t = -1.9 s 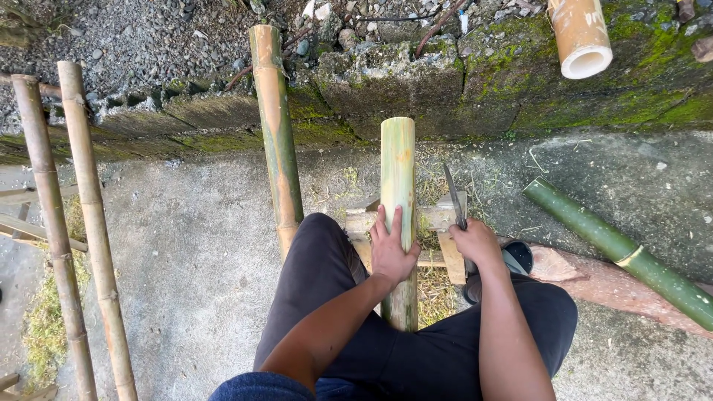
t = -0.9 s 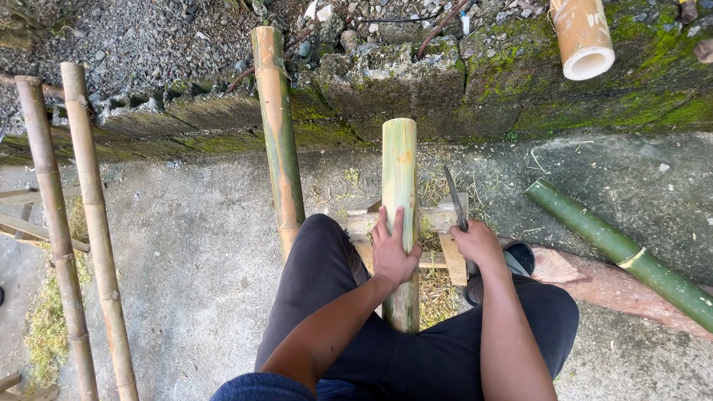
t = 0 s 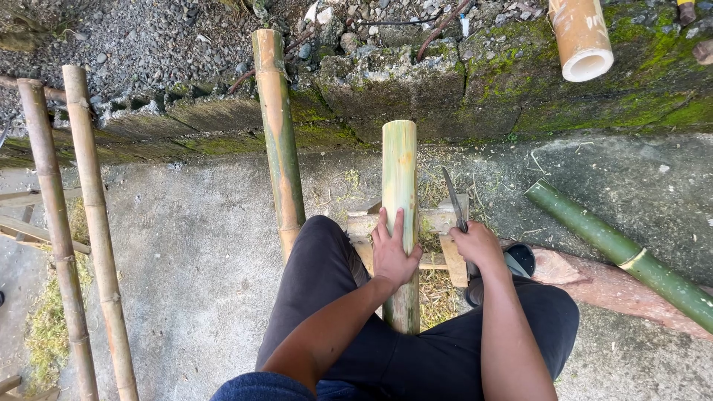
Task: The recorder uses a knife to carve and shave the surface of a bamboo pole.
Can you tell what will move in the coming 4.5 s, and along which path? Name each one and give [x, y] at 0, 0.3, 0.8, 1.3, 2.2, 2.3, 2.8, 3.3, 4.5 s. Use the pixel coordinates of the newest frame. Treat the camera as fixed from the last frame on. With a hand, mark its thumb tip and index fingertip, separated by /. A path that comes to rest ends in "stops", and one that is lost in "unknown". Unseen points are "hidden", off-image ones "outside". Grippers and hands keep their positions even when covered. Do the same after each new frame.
knife with wooden handle: [459, 217] [460, 217] [463, 212] [466, 206] [462, 212] [462, 209] [463, 217] [470, 199] [490, 189]
left hand: [417, 249]/[397, 208] [418, 249]/[397, 208] [419, 249]/[398, 208] [419, 250]/[398, 209] [418, 249]/[396, 208] [417, 249]/[397, 209] [417, 249]/[395, 208] [426, 249]/[387, 226] [416, 252]/[406, 250]
right hand: [452, 230]/[462, 234] [452, 230]/[462, 235] [457, 221]/[464, 225] [457, 219]/[465, 227] [456, 226]/[464, 232] [456, 221]/[465, 227] [456, 229]/[466, 234] [460, 210]/[466, 223] [470, 213]/[473, 219]

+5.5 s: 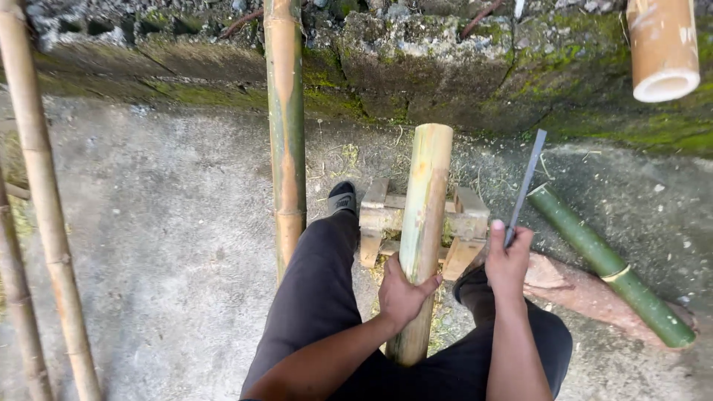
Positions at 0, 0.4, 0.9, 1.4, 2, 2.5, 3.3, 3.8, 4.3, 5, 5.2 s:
knife with wooden handle: [517, 212] [484, 170] [460, 156] [457, 157] [473, 173] [468, 205] [425, 147] [428, 153] [427, 156] [424, 180] [422, 191]
left hand: [440, 279]/[397, 253] [404, 161]/[380, 143] [449, 133]/[431, 149] [439, 129]/[426, 154] [459, 122]/[434, 123] [473, 262]/[428, 247] [425, 139]/[389, 152] [432, 140]/[410, 154] [428, 143]/[407, 156] [424, 166]/[403, 178] [421, 179]/[403, 190]
right hand: [493, 223]/[505, 230] [485, 176]/[504, 196] [440, 158]/[475, 163] [445, 130]/[460, 152] [468, 184]/[488, 185] [461, 229]/[459, 242] [447, 116]/[457, 140] [457, 126]/[463, 144] [456, 131]/[463, 150] [452, 158]/[459, 175] [449, 169]/[457, 188]

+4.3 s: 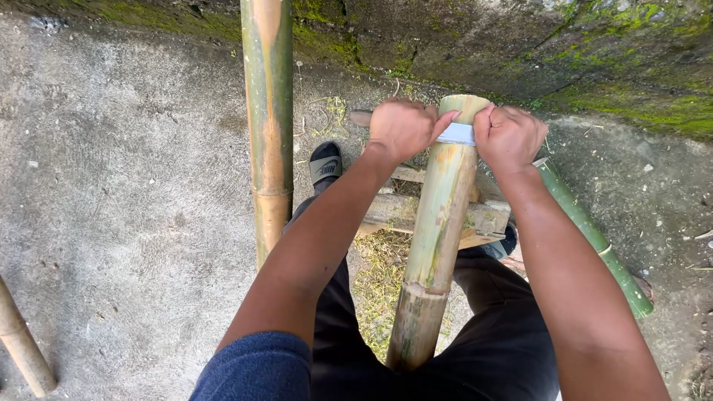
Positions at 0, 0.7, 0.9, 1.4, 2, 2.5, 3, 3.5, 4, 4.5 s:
knife with wooden handle: [448, 131] [442, 163] [438, 176] [413, 259] [450, 145] [447, 127] [445, 146] [438, 162] [423, 216] [420, 236]
left hand: [455, 117]/[423, 129] [447, 147]/[417, 157] [441, 163]/[414, 172] [417, 249]/[394, 249] [450, 125]/[426, 144] [465, 108]/[439, 133] [460, 125]/[434, 151] [451, 140]/[427, 165] [431, 197]/[410, 220] [427, 218]/[403, 237]
right hand: [489, 104]/[493, 128] [481, 138]/[485, 160] [475, 153]/[480, 176] [447, 242]/[452, 260] [481, 113]/[484, 136] [482, 101]/[481, 123] [479, 118]/[478, 140] [469, 132]/[470, 151] [448, 189]/[452, 209] [444, 214]/[445, 232]

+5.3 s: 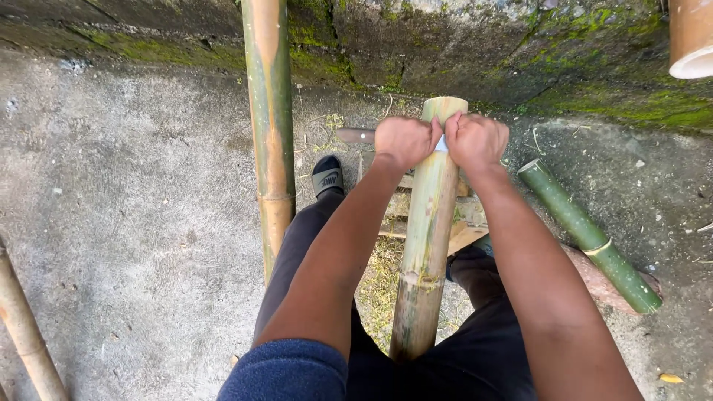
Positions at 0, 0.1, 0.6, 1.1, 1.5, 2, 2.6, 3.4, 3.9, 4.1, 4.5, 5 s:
knife with wooden handle: [432, 143] [430, 153] [423, 197] [419, 224] [417, 245] [417, 268] [429, 197] [425, 221] [421, 252] [418, 263] [429, 208] [425, 225]
left hand: [437, 123]/[417, 149] [434, 131]/[415, 156] [427, 178]/[410, 196] [423, 206]/[406, 223] [422, 229]/[405, 243] [422, 254]/[403, 267] [435, 178]/[416, 195] [430, 202]/[416, 218] [425, 236]/[409, 252] [424, 249]/[408, 263] [437, 192]/[417, 210] [432, 208]/[416, 224]
right hand: [455, 110]/[458, 131] [452, 123]/[455, 144] [446, 170]/[449, 188] [441, 202]/[445, 216] [441, 223]/[444, 238] [440, 249]/[444, 263] [454, 171]/[457, 188] [450, 195]/[454, 209] [442, 231]/[448, 243] [440, 243]/[447, 256] [452, 184]/[458, 203] [450, 200]/[454, 216]

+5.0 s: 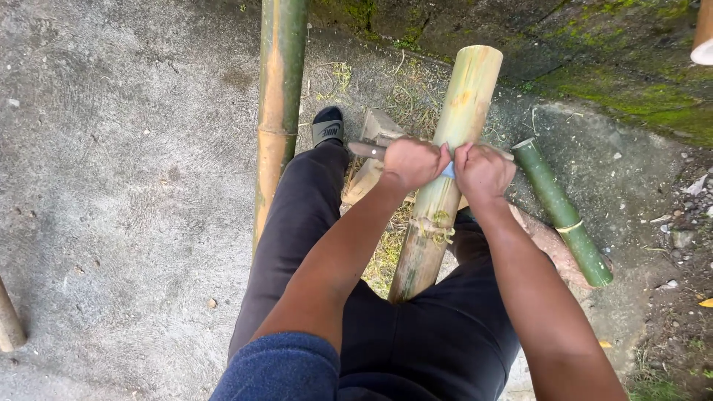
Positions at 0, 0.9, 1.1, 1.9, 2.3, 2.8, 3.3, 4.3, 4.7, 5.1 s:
knife with wooden handle: [438, 167] [435, 145] [432, 149] [431, 148] [436, 152] [440, 168] [439, 164] [441, 166] [441, 173] [438, 180]
long green and tan bamboo pole: [281, 67] [281, 67] [281, 67] [259, 66] stops
left hand: [448, 149]/[427, 166] [444, 105]/[421, 89] [444, 113]/[415, 108] [281, 104]/[243, 52] [443, 135]/[426, 128] [451, 146]/[427, 167] [451, 143]/[430, 165] [453, 146]/[428, 169] [452, 153]/[428, 172] [449, 162]/[426, 178]
right hand: [468, 142]/[468, 160] [475, 135]/[477, 155] [471, 136]/[473, 153] [471, 126]/[473, 145] [469, 128]/[470, 148] [468, 145]/[468, 162] [469, 140]/[470, 156] [473, 141]/[474, 160] [474, 145]/[471, 171] [469, 156]/[469, 175]

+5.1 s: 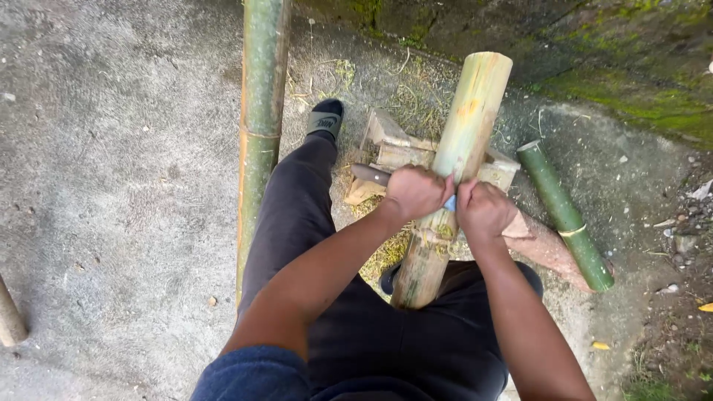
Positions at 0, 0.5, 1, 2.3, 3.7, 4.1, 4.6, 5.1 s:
knife with wooden handle: [439, 198] [438, 201] [443, 168] [433, 210] [425, 204] [423, 216] [421, 207] [422, 218]
left hand: [451, 181]/[427, 195] [448, 180]/[426, 197] [453, 149]/[431, 167] [442, 190]/[420, 204] [429, 187]/[414, 204] [424, 195]/[411, 213] stops
right hand: [471, 174]/[471, 193] [467, 180]/[466, 205] [474, 143]/[475, 163] [460, 186]/[462, 200] [445, 179]/[452, 196] [442, 191]/[449, 209] [440, 182]/[448, 198] [440, 192]/[448, 209]

